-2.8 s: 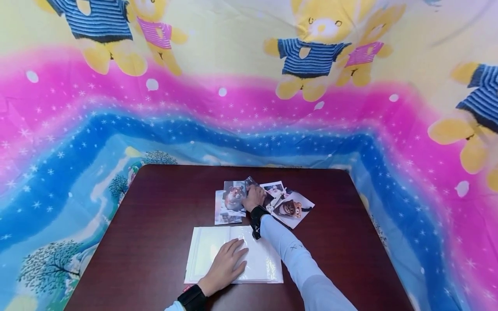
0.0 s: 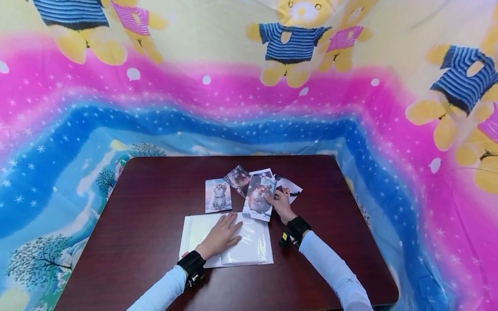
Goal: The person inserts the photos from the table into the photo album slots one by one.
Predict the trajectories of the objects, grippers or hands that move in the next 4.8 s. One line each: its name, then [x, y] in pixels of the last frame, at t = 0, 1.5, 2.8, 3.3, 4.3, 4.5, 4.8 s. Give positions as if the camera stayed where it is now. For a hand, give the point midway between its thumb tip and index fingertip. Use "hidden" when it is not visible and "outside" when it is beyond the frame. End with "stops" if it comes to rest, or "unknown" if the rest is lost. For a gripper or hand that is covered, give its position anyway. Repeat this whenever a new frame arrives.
gray-toned photo of an orange and white cat: [259, 197] [241, 198] [238, 207] [238, 212] [238, 220] [238, 224] [238, 227]
left hand: [242, 230] [241, 230] [249, 253] stops
right hand: [266, 195] [248, 190] [243, 193] [243, 197] [243, 206] [242, 209] [242, 211]

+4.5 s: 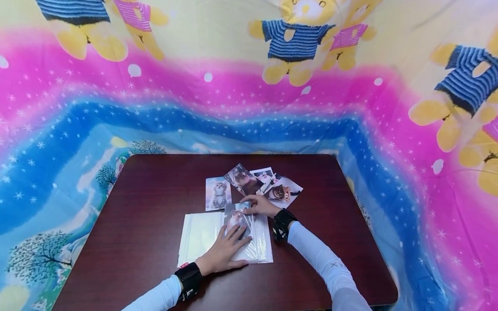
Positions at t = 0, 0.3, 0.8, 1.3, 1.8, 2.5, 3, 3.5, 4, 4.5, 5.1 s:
gray-toned photo of an orange and white cat: [238, 223] [238, 225] [239, 229] [239, 232] [231, 231] hidden hidden hidden hidden hidden hidden
pastel photo of a gray kitten: [219, 194] [219, 194] [219, 194] [219, 194] [219, 194] [219, 194] [219, 194] [219, 194] [219, 194] [218, 193] [222, 209]
left hand: [250, 251] [249, 250] [250, 250] [250, 250] [236, 220] [194, 221] [194, 230] [218, 222] [223, 224] [203, 213] [207, 214]
right hand: [243, 208] [242, 210] [243, 214] [243, 212] [236, 213] [209, 242] [209, 241] [232, 204] [230, 203] [230, 201] [236, 215]

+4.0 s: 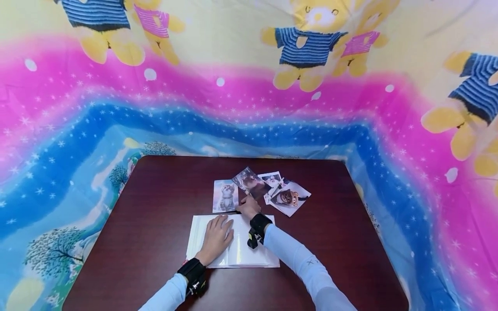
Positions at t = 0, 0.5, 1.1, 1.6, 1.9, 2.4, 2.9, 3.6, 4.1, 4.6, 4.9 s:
pastel photo of a gray kitten: [226, 196] [227, 195] [230, 211] [230, 215] [247, 220] [266, 205] [260, 195] [254, 187] [251, 195] [247, 199] [246, 203]
left hand: [231, 226] [212, 215] [216, 216] [216, 219] [233, 222] [244, 228] [247, 229] [247, 229] stops
right hand: [238, 206] [239, 203] [244, 218] [242, 214] [253, 211] [274, 200] [272, 192] [263, 185] [261, 191] [253, 185] [251, 189]

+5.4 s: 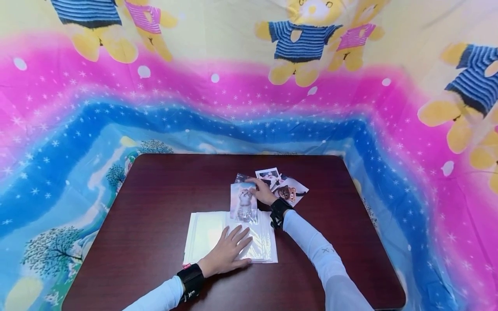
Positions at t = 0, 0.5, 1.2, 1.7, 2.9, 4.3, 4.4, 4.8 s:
pastel photo of a gray kitten: [244, 203] [244, 211] [244, 217] [244, 222] [244, 231] hidden hidden hidden
left hand: [251, 249] [252, 250] [252, 250] [252, 250] [252, 250] [197, 226] [197, 227] [202, 226]
right hand: [248, 186] [248, 193] [246, 201] [247, 208] [248, 212] [220, 252] [221, 253] [226, 253]

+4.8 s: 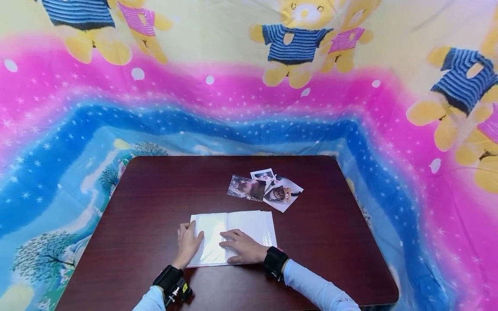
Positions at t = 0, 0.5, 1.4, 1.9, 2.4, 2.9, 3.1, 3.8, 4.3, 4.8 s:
dark brown cat photo: [247, 187] [247, 187] [245, 187] [243, 189] [237, 189] [235, 202] [239, 206] [259, 218] [263, 218] [257, 199]
left hand: [198, 227] [227, 230] [243, 241] [243, 235] [225, 203] [223, 207] [226, 212] [239, 225] [245, 227] [245, 228]
right hand: [223, 254] [236, 219] [253, 186] [255, 181] [249, 191] [246, 201] [246, 198] [262, 206] [266, 206] [267, 190]

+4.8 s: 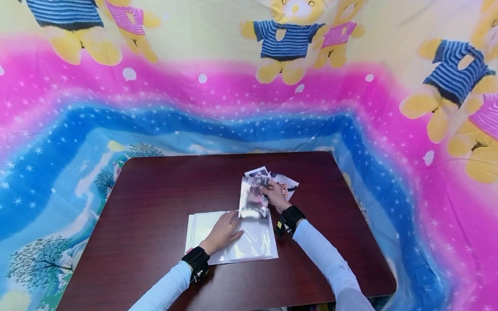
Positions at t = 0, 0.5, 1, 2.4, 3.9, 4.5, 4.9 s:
dark brown cat photo: [254, 197] [246, 186] [244, 191] [242, 198] [244, 219] [244, 227] [244, 230]
left hand: [242, 226] [242, 226] [243, 226] [250, 238] [249, 251] stops
right hand: [263, 188] [257, 178] [256, 182] [246, 180] [245, 199] [244, 206] [245, 208]

